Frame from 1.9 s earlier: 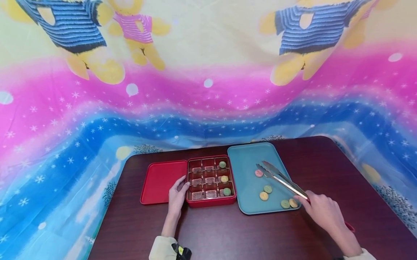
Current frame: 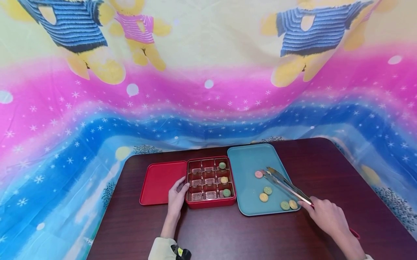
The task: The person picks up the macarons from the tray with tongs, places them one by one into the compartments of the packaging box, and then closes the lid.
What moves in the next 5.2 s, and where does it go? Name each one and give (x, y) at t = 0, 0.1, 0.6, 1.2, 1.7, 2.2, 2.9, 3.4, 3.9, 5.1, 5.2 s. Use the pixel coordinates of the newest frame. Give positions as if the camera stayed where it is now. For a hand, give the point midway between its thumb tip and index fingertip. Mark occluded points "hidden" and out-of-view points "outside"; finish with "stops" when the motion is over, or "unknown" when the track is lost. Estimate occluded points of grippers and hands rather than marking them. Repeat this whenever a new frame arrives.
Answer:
metal tongs with red handle: (303, 197) (303, 197) (303, 197) (302, 195) (296, 186) (285, 182) (264, 180) (252, 179) (244, 178) stops
yellow macaron: (268, 173) (269, 173) (269, 172) (269, 171) (263, 162) (252, 159) (231, 161) (220, 162) (212, 163) (209, 169) (209, 169)
right hand: (309, 207) (309, 207) (309, 208) (309, 206) (304, 198) (292, 192) (271, 190) (256, 182) (250, 188) stops

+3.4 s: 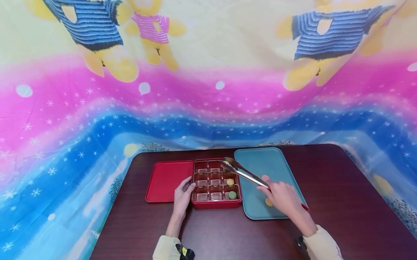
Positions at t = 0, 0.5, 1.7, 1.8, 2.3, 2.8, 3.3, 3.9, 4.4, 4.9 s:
metal tongs with red handle: (259, 182) (251, 181) (247, 181) (250, 179) (267, 180) (279, 184) (289, 189) (294, 193) (296, 195) (298, 198)
yellow macaron: (227, 163) (219, 164) (216, 170) stops
right hand: (263, 186) (257, 191) (254, 190) (256, 189) (274, 190) (286, 196) (294, 200) (300, 205) (303, 208) (304, 210)

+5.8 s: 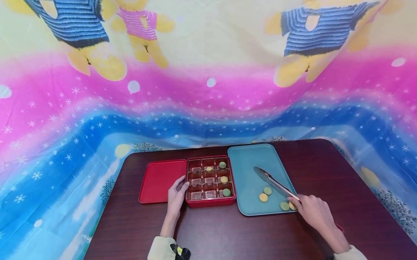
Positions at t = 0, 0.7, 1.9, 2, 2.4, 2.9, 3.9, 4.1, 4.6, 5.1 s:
metal tongs with red handle: (292, 194) (290, 191) (266, 182) (263, 182) (254, 182) (247, 184) (237, 188) (237, 188) (237, 187) (247, 180)
pink macaron: (260, 173) (256, 168) (234, 162) (232, 162) (222, 164) (214, 167) (206, 173) (206, 173) (207, 174) (210, 180)
right hand: (298, 205) (294, 201) (271, 191) (269, 191) (260, 192) (252, 193) (244, 197) (244, 197) (243, 196) (254, 191)

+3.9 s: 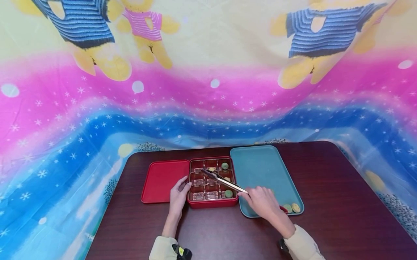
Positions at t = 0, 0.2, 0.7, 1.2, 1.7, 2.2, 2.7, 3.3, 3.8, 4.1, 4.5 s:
metal tongs with red handle: (240, 189) (240, 189) (240, 188) (250, 181) (263, 183) (277, 185) (285, 193) (291, 201) (296, 205) (302, 209) (306, 212)
right hand: (246, 198) (247, 199) (245, 198) (257, 193) (270, 193) (282, 195) (291, 202) (297, 209) (301, 214) (306, 218) (310, 221)

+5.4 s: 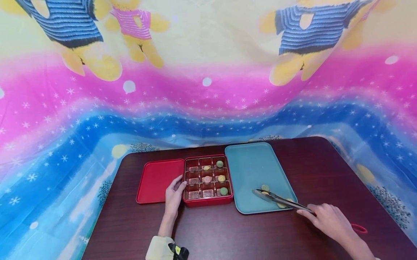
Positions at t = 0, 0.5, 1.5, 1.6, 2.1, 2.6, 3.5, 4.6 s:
metal tongs with red handle: (302, 207) (301, 207) (285, 195) (282, 193) (269, 189) (253, 188) (240, 192) (273, 188)
yellow macaron: (261, 194) (261, 192) (249, 177) (246, 176) (233, 172) (217, 174) (206, 183) (209, 192)
right hand: (308, 217) (308, 216) (293, 204) (289, 203) (276, 198) (260, 198) (247, 202) (280, 198)

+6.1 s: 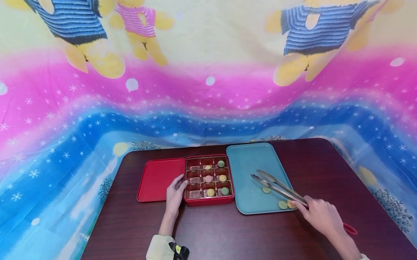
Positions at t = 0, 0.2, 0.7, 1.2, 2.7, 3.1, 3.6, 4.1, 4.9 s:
metal tongs with red handle: (296, 197) (297, 198) (300, 202) (301, 204) (303, 206) (301, 202) (291, 192) (279, 184) (259, 174)
green macaron: (266, 189) (266, 189) (266, 189) (266, 189) (267, 187) (264, 182) (255, 173) (244, 166) (224, 160)
right hand: (302, 208) (303, 209) (305, 212) (307, 214) (309, 215) (306, 211) (297, 201) (285, 194) (264, 184)

